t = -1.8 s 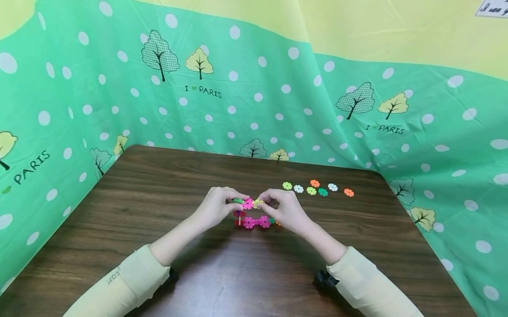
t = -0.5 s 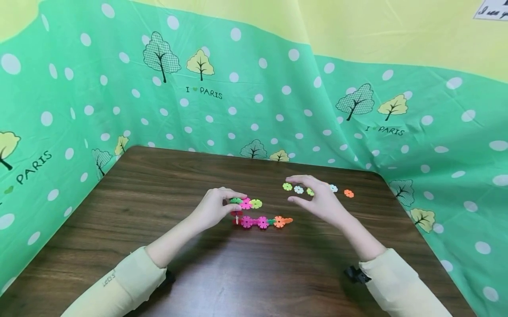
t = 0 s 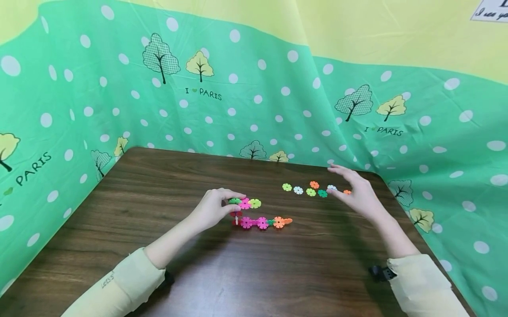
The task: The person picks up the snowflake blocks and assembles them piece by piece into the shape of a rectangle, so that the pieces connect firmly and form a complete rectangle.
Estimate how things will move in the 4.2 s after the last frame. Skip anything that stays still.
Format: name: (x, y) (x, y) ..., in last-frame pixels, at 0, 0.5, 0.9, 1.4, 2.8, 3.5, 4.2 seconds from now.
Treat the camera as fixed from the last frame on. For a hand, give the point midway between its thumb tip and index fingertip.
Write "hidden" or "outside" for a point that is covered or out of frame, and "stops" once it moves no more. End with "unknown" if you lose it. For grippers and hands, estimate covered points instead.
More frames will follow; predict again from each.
orange snowflake block: (347, 192) (347, 192) (347, 192) (348, 193) (343, 181) (325, 169) (298, 183)
right hand: (336, 181) (356, 181) (359, 187) (356, 191) (349, 181) (331, 169) (305, 184)

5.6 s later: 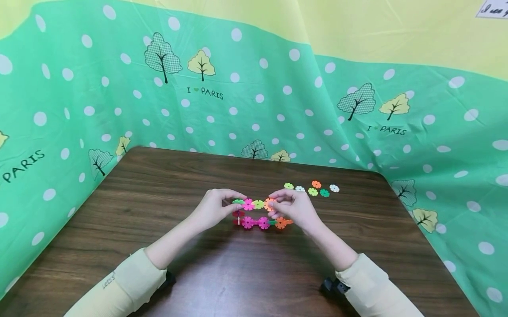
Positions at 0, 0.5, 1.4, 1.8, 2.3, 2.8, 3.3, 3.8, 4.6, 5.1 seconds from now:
left hand: (252, 205) (259, 206) (264, 209) (266, 209) (266, 209) (263, 208) (261, 208) stops
right hand: (276, 202) (275, 205) (273, 206) (273, 206) (273, 204) (298, 191) (330, 180) (343, 180) (342, 188) (343, 191)

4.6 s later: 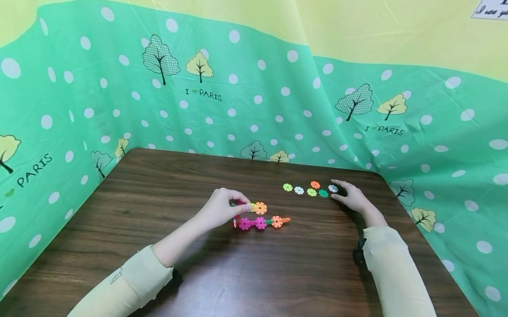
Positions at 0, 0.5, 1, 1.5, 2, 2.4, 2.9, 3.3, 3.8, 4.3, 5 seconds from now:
white snowflake block: (333, 188) (333, 193) (336, 196) (329, 189) (318, 182) (306, 180) (291, 186) (276, 199) (269, 204) (268, 206) (267, 210)
right hand: (341, 188) (342, 192) (342, 195) (334, 189) (324, 183) (313, 181) (297, 187) (284, 201) (276, 207) (274, 209) (272, 212)

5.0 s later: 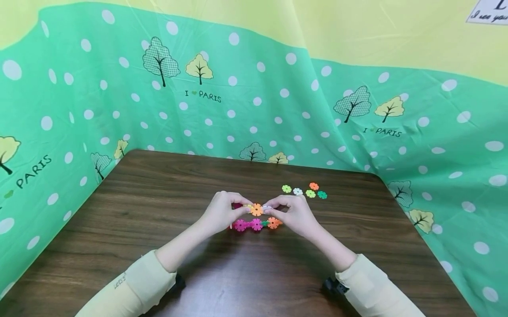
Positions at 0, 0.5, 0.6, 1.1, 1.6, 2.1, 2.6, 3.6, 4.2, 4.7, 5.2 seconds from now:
lime green snowflake block: (310, 194) (310, 194) (310, 194) (310, 194) (310, 194) (310, 194) (311, 194) (313, 197) (305, 192) (292, 193) (279, 201)
right hand: (271, 212) (273, 212) (274, 211) (297, 196) (316, 192) (324, 196) (319, 196) (320, 201) (312, 194) (299, 192) (286, 197)

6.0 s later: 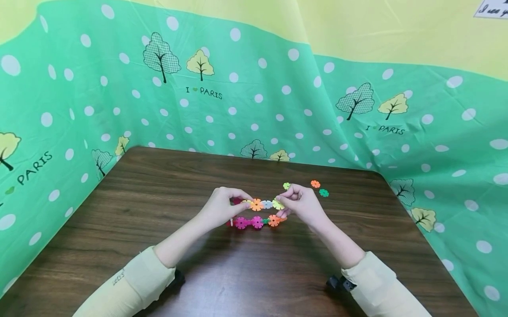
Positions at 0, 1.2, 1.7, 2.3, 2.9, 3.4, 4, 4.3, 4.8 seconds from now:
left hand: (259, 206) (268, 208) (270, 206) (272, 207) (270, 208) stops
right hand: (287, 200) (284, 203) (283, 200) (283, 203) (292, 195) (313, 185) (309, 186) stops

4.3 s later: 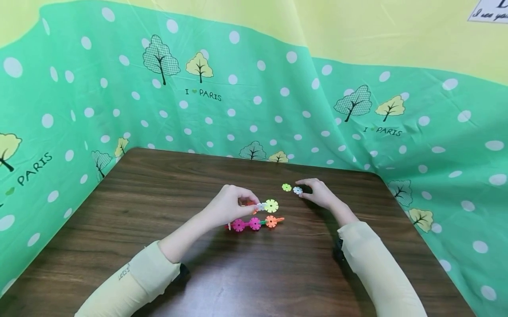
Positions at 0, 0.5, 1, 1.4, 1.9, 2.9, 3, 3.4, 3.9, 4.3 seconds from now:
multicolored snowflake block assembly: (252, 219) (252, 218) (251, 218) (252, 218) (251, 218) (252, 218) (252, 218) (251, 218) (249, 219) (241, 220)
orange snowflake block: (254, 210) (253, 209) (251, 206) (250, 203) (249, 202) (250, 203) (250, 203) (251, 204) (250, 203) (238, 202)
white snowflake block: (261, 207) (261, 206) (260, 204) (259, 204) (259, 203) (261, 204) (261, 204) (261, 205) (256, 196) (246, 193)
lime green snowflake block: (271, 206) (271, 205) (269, 203) (269, 203) (269, 202) (271, 203) (271, 203) (270, 204) (265, 193) (252, 187)
white snowflake block: (298, 189) (300, 190) (304, 188) (303, 184) (294, 188) (281, 199) (281, 199) (280, 201) (274, 188) (258, 181)
left hand: (266, 210) (266, 208) (265, 207) (267, 205) (267, 206) (270, 206) (270, 206) (271, 206) (265, 197) (254, 192)
right hand: (306, 189) (307, 191) (310, 190) (309, 186) (300, 192) (287, 204) (287, 204) (285, 205) (293, 191) (309, 185)

